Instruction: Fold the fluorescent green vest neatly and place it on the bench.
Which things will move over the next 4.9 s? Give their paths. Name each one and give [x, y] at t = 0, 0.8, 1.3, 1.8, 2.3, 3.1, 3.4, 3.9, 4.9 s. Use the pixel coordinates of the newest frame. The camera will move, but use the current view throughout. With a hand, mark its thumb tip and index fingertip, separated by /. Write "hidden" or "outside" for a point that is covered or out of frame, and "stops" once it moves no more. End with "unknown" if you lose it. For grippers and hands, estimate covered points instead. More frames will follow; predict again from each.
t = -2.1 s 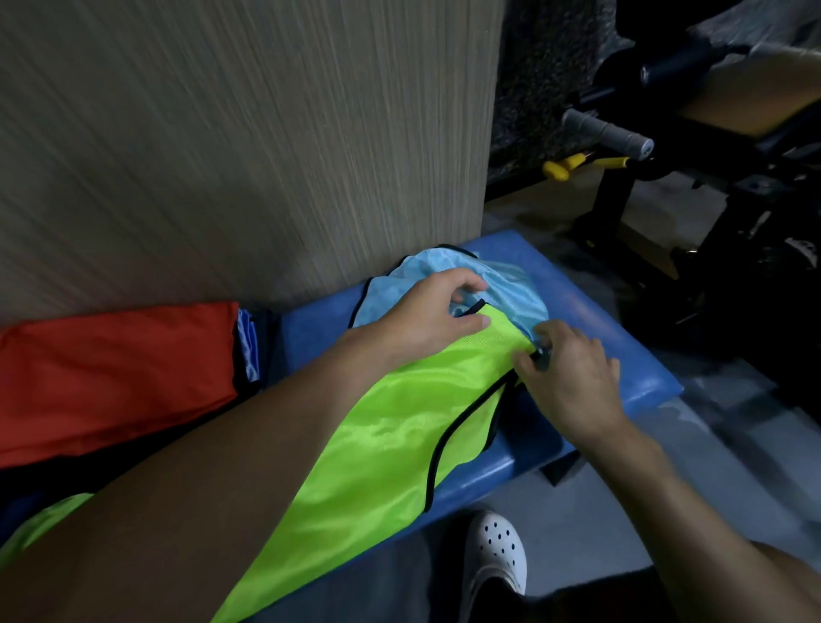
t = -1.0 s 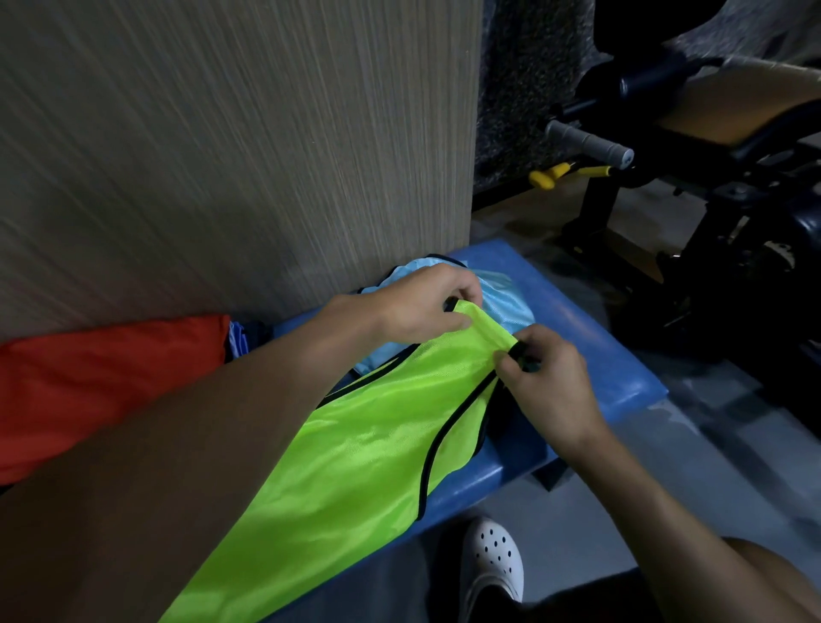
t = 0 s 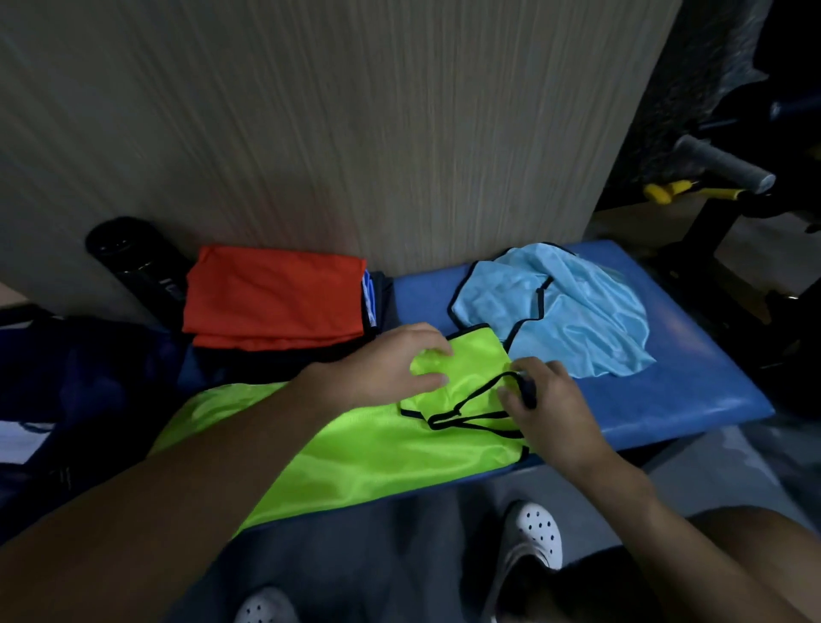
fluorescent green vest: [359, 443] [365, 451] [326, 425] [391, 443] [328, 459] [271, 483] [298, 469] [381, 419] [412, 445]
left hand: [445, 379]/[452, 354] [470, 396]/[489, 355] [460, 405]/[471, 366] [379, 411]/[382, 380] [183, 524]/[146, 547] [120, 537]/[113, 548] [169, 507]/[145, 520] [410, 456]/[396, 444] [461, 375]/[504, 340]
right hand: [498, 389]/[508, 367] [505, 380]/[520, 381] [519, 375]/[512, 352] [465, 378]/[478, 369] [196, 428]/[183, 402] [174, 433]/[161, 436] [241, 400]/[216, 407] [426, 377]/[389, 378] [509, 396]/[528, 414]

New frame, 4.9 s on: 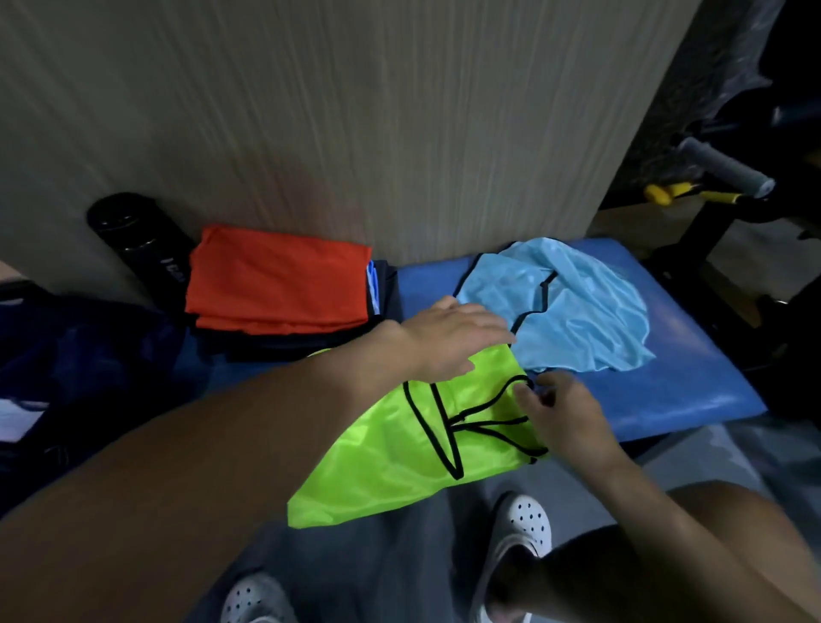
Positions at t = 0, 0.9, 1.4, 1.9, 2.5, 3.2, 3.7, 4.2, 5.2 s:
fluorescent green vest: [417, 430] [458, 382] [433, 390] [468, 385] [464, 382] [486, 391] [478, 395] [467, 392] [458, 404]
left hand: [468, 363]/[512, 331] [454, 301]/[472, 296] [377, 358]/[392, 339] [426, 344]/[403, 332] [453, 309]/[426, 317] [452, 363]/[465, 326] [434, 401]/[430, 348] [445, 386]/[438, 333] [440, 392]/[431, 358]
right hand: [515, 385]/[533, 404] [499, 379]/[500, 344] [471, 386]/[491, 361] [522, 378]/[523, 338] [520, 379]/[516, 340] [507, 390]/[546, 342] [511, 382]/[539, 332] [474, 418]/[491, 377] [496, 398]/[520, 373]

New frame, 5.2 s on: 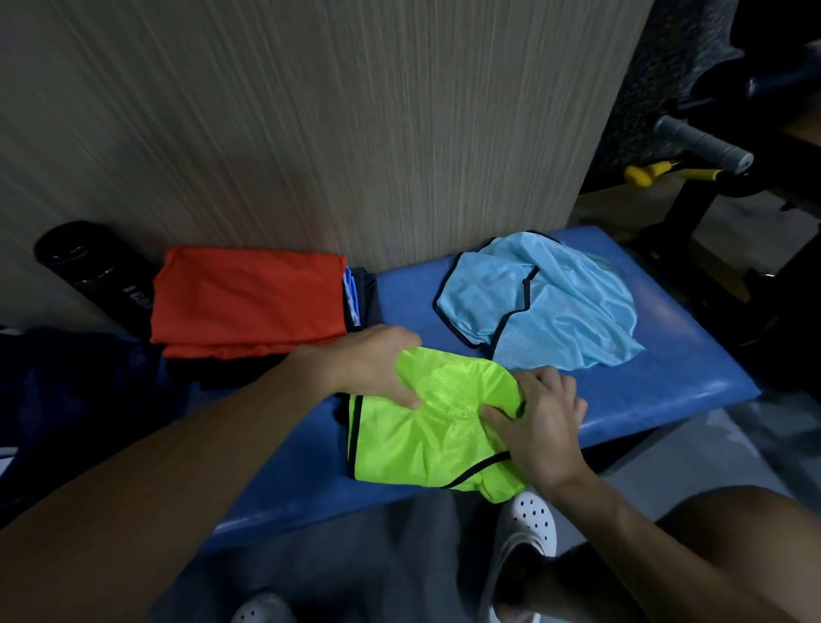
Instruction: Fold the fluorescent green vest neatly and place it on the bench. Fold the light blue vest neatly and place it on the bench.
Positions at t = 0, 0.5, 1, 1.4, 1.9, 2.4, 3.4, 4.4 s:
fluorescent green vest: [439, 421] [393, 387] [224, 284] [221, 284] [230, 295] [221, 300] stops
light blue vest: [541, 299] [541, 299] [541, 299] [541, 299] [541, 299] [541, 299] [557, 316] [452, 348]
left hand: [422, 407]/[410, 372] [345, 364]/[323, 295] [158, 208]/[152, 193] [218, 293]/[224, 254] [201, 273]/[208, 251] [452, 314]/[452, 310] [562, 361]/[563, 313] [438, 239]/[407, 190]
right hand: [480, 408]/[503, 379] [449, 358]/[463, 321] [276, 253]/[298, 208] [229, 288]/[243, 254] [276, 309]/[288, 275] [516, 359]/[526, 320] [679, 211]/[670, 230] [504, 199]/[503, 207]

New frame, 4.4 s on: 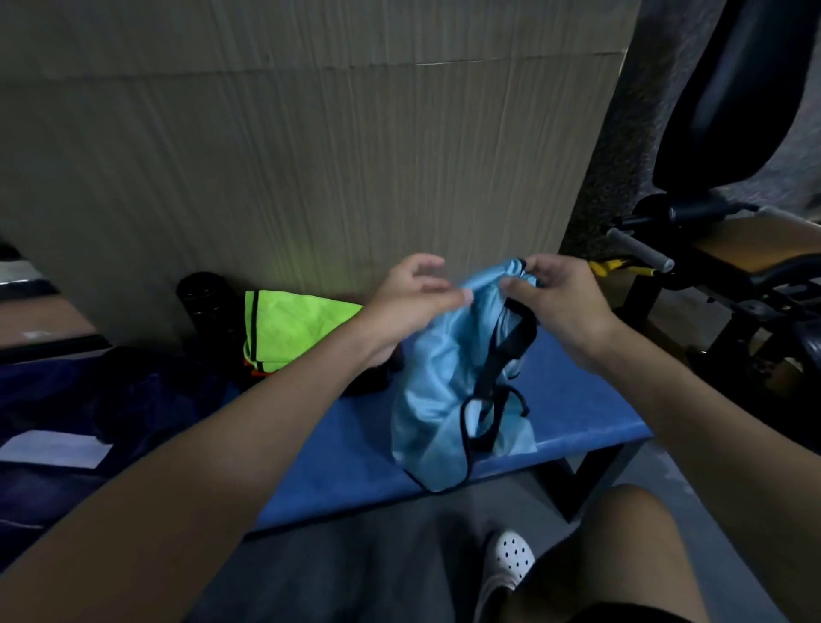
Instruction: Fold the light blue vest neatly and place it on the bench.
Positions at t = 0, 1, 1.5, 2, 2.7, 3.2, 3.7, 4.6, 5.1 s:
light blue vest: [459, 379] [474, 438] [460, 414] [472, 381] [483, 416] [483, 410] [500, 400] [497, 430] [499, 441]
left hand: [467, 296]/[449, 270] [497, 318]/[483, 304] [444, 279]/[436, 278] [449, 336]/[439, 343] [499, 340]/[490, 335] [487, 272]/[464, 263] [449, 322]/[451, 319] [503, 357]/[501, 330] [500, 295]/[500, 293]
right hand: [501, 279]/[501, 282] [501, 305]/[499, 315] [457, 304]/[467, 279] [508, 271]/[492, 269] [545, 318]/[540, 329] [527, 342]/[523, 346] [583, 277]/[576, 299] [533, 268]/[543, 293] [525, 285]/[553, 265]

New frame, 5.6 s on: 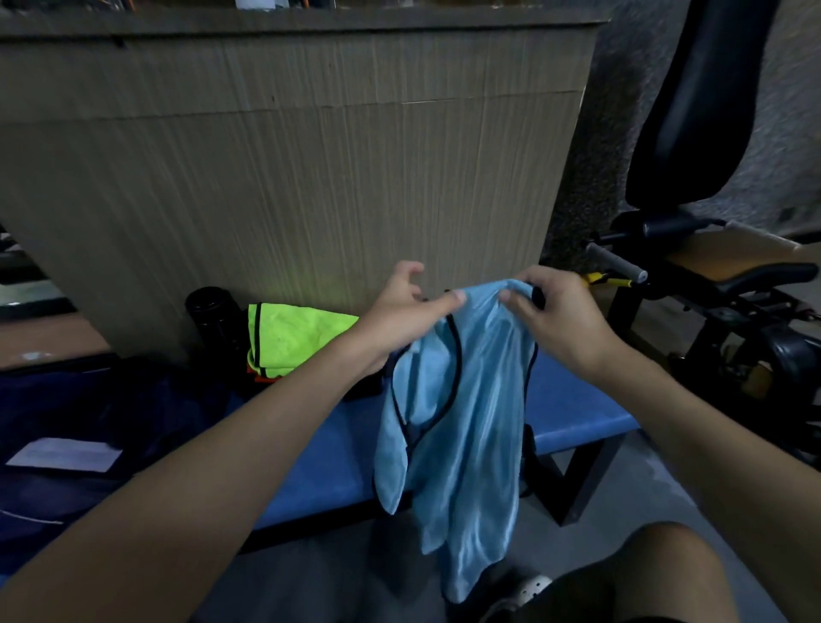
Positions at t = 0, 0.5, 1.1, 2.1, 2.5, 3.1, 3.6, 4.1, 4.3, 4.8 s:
light blue vest: [462, 424] [485, 429] [462, 438] [501, 455] [513, 461] [501, 463] [474, 422] [468, 417] [462, 417] [441, 412]
left hand: [459, 295]/[431, 274] [469, 277]/[465, 285] [462, 283]/[455, 289] [516, 351]/[518, 339] [501, 339]/[498, 367] [486, 363]/[494, 364] [443, 388]/[443, 399] [455, 357]/[451, 376] [430, 350]/[432, 372] [382, 342]/[392, 348]
right hand: [500, 288]/[504, 301] [519, 260]/[523, 270] [500, 294]/[505, 289] [513, 295]/[517, 305] [497, 314]/[523, 330] [497, 355]/[526, 345] [515, 288]/[522, 293] [473, 289]/[479, 294] [485, 284]/[492, 290] [469, 293]/[501, 297]

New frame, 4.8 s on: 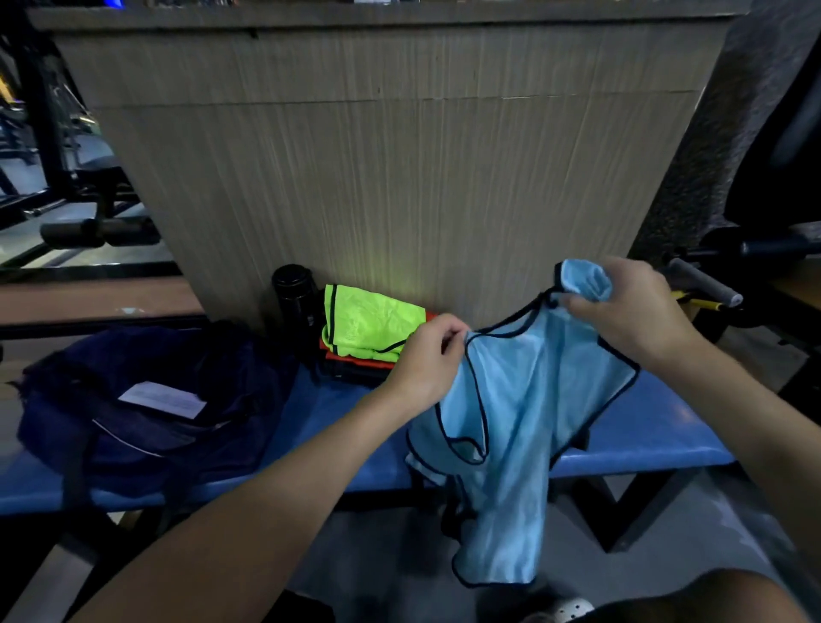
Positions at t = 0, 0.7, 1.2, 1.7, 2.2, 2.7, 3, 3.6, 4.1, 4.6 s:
light blue vest: [516, 411] [513, 439] [525, 425] [487, 441] [499, 436] [508, 433] [529, 433] [529, 444] [529, 434] [533, 439]
left hand: [459, 334]/[469, 342] [468, 374]/[472, 371] [457, 311]/[472, 315] [484, 323]/[507, 315] [513, 305]/[492, 296] [534, 351]/[520, 322] [511, 312]/[498, 335] [519, 316]/[544, 325] [517, 338]/[548, 323] [514, 332]/[531, 309]
right hand: [560, 295]/[596, 303] [534, 333]/[558, 339] [553, 337]/[566, 336] [543, 324]/[556, 348] [519, 336]/[522, 349] [536, 307]/[543, 330] [548, 300]/[566, 332] [557, 324]/[546, 318] [555, 329]/[554, 337] [565, 320]/[573, 315]

